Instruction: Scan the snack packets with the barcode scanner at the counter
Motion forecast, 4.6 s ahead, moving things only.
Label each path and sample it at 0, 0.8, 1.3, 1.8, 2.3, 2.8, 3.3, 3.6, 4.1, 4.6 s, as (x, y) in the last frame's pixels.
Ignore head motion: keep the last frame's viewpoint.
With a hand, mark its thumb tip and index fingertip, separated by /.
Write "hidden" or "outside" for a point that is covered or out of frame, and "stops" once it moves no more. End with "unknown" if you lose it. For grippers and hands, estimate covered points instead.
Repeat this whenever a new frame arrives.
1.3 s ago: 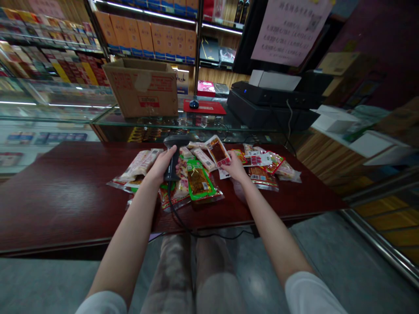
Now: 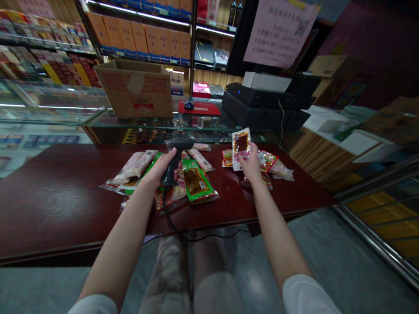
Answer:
black barcode scanner: (174, 157) (165, 154) (165, 154) (173, 158) (183, 163) (173, 157) (165, 154) (166, 155) (180, 161) (171, 158)
white packet of dark snack: (241, 147) (233, 151) (233, 151) (233, 151) (233, 151) (233, 151) (233, 151) (233, 151) (233, 151) hidden
green-edged snack packet: (195, 181) (195, 181) (194, 178) (200, 161) (223, 146) (237, 145) (244, 154) stops
pale wrapped snack bar: (200, 160) (200, 160) (200, 160) (200, 160) (200, 160) (200, 160) (200, 160) (199, 158) (207, 147) (224, 141)
left hand: (178, 147)/(180, 160) (168, 142)/(171, 153) (169, 141)/(173, 152) unknown
right hand: (239, 156)/(244, 144) (210, 168)/(213, 166) (203, 178)/(208, 176) (213, 160)/(214, 160) (227, 154)/(231, 153) (243, 150)/(245, 145) (214, 162)/(218, 158) (206, 167)/(209, 164) (214, 159)/(215, 149) (229, 153)/(233, 144)

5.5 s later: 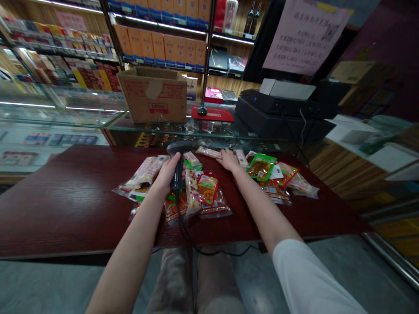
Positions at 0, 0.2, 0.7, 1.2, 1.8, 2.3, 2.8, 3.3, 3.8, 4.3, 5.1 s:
black barcode scanner: (178, 162) (178, 162) (189, 165) (194, 168) (171, 156) (165, 155) (175, 160) (196, 169) (184, 156) (182, 160) (192, 169)
pale wrapped snack bar: (209, 153) (226, 154) (227, 158) (228, 163) (265, 159) stops
pale wrapped snack bar: (192, 160) (192, 160) (192, 160) (192, 160) (192, 160) (188, 155) (226, 148) (239, 171) (277, 161) (285, 168) (285, 168)
small red-orange snack packet: (207, 188) (207, 188) (207, 188) (207, 188) (207, 188) (207, 188) (207, 188) (207, 188) (207, 188) (210, 184) (243, 163)
left hand: (182, 151)/(183, 160) (183, 152)/(184, 160) (195, 157)/(193, 171) (199, 162)/(197, 173) (171, 146)/(178, 155) (165, 146)/(173, 152) (178, 148)/(184, 157) (203, 160)/(201, 174) (188, 140)/(194, 150) (186, 149)/(192, 158) (198, 161)/(198, 173)
right hand: (217, 160)/(220, 155) (231, 159)/(235, 156) (236, 165)/(235, 158) (234, 170)/(234, 163) (268, 159)/(276, 157) (188, 162)/(198, 160) (233, 160)/(234, 153) (238, 177)/(238, 168) (270, 161)/(277, 160) (210, 183)/(217, 176) (243, 161)/(247, 162)

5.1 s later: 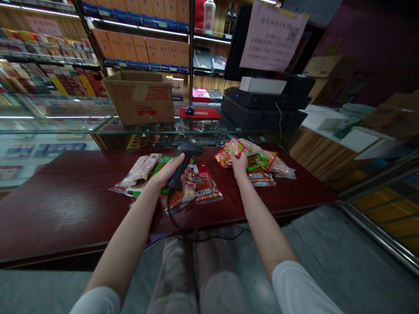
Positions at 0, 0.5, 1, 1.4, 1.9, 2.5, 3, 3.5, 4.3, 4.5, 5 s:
black barcode scanner: (183, 161) (184, 164) (161, 163) (174, 161) (145, 161) (182, 155) (196, 163) (190, 160) (175, 153) (171, 152) (179, 155)
small red-orange snack packet: (228, 153) (228, 153) (256, 148) (254, 149) (254, 149) (254, 149) (254, 149) hidden hidden hidden hidden
red and clear snack packet: (206, 184) (206, 184) (206, 184) (206, 184) (208, 172) (211, 153) (228, 143) (245, 135) (260, 150) stops
long pale snack stick pack: (189, 185) (189, 185) (189, 185) (189, 185) (189, 185) (189, 185) (189, 185) (189, 185) (189, 185) (200, 167) (217, 154)
left hand: (187, 153)/(188, 165) (191, 156)/(187, 169) (171, 155)/(166, 159) (180, 152)/(177, 160) (151, 152)/(149, 159) (188, 148)/(186, 159) (202, 156)/(198, 167) (196, 153)/(193, 166) (178, 145)/(185, 151) (175, 145)/(182, 151) (185, 149)/(183, 161)
right hand: (230, 152)/(233, 152) (230, 152)/(235, 147) (259, 147)/(263, 145) (211, 179)/(213, 161) (189, 188)/(194, 165) (213, 162)/(216, 158) (225, 154)/(229, 148) (242, 147)/(251, 139) (199, 173)/(206, 170) (201, 172)/(205, 171) (219, 160)/(218, 156)

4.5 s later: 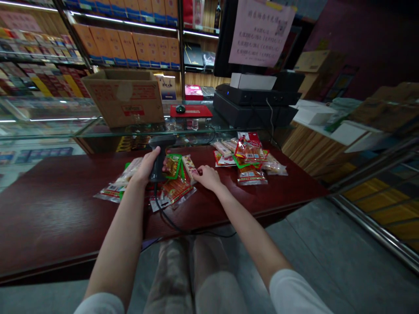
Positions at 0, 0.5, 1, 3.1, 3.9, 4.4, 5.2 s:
black barcode scanner: (159, 154) (167, 158) (180, 162) (163, 157) (175, 162) (183, 170) (181, 176)
long pale snack stick pack: (191, 168) (207, 155) (210, 154) (255, 145) (255, 145) (255, 145) hidden
green-edged snack packet: (172, 167) (172, 167) (172, 167) (194, 162) (223, 156) (224, 158) (248, 139)
left hand: (162, 147)/(171, 153) (172, 151)/(172, 164) (184, 157)/(188, 165) (166, 147)/(171, 155) (180, 154)/(183, 163) (189, 163)/(192, 174) (191, 166)/(187, 176)
right hand: (193, 173)/(198, 171) (211, 161)/(210, 156) (218, 157)/(212, 159) (200, 161)/(201, 159) (217, 157)/(219, 153) (218, 152)/(218, 145) (257, 140)/(255, 133)

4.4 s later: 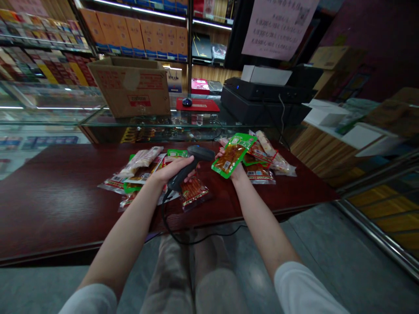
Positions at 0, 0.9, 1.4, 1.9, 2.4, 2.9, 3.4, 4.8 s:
black barcode scanner: (190, 164) (187, 170) (173, 155) (163, 151) (183, 157) (193, 163) (197, 165) (155, 165)
green-edged snack packet: (233, 154) (258, 136) (257, 142) (264, 145) stops
red and clear snack packet: (194, 190) (194, 190) (194, 190) (197, 161) (233, 136) (247, 145) (244, 147) (246, 165)
small red-orange snack packet: hidden hidden hidden (174, 164) (174, 164) (174, 164) (174, 164) (187, 170)
left hand: (196, 157)/(198, 169) (197, 161)/(192, 171) (178, 144)/(179, 157) (169, 141)/(174, 151) (187, 150)/(192, 160) (199, 156)/(202, 167) (203, 157)/(204, 168) (162, 159)/(160, 163)
right hand: (225, 148)/(225, 141) (267, 138)/(265, 130) (251, 140)/(251, 137) (199, 172)/(208, 164) (230, 149)/(231, 144) (245, 145)/(233, 143) (237, 143)/(226, 145) (192, 163)/(196, 164)

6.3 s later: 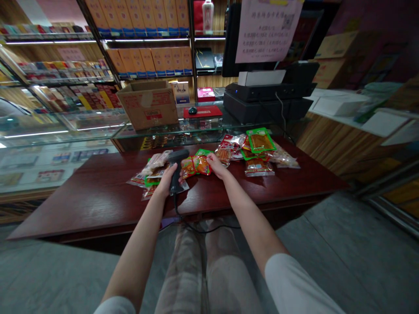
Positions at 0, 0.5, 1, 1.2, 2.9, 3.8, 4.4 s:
small red-orange snack packet: (200, 164) (196, 163) (234, 154) (228, 154) (227, 155) (230, 164) (230, 165)
right hand: (206, 159)/(207, 159) (200, 156)/(200, 157) (222, 151)/(224, 149) (217, 151)/(218, 148) (224, 153)/(221, 153) (217, 164)/(216, 160) (205, 159)/(206, 155)

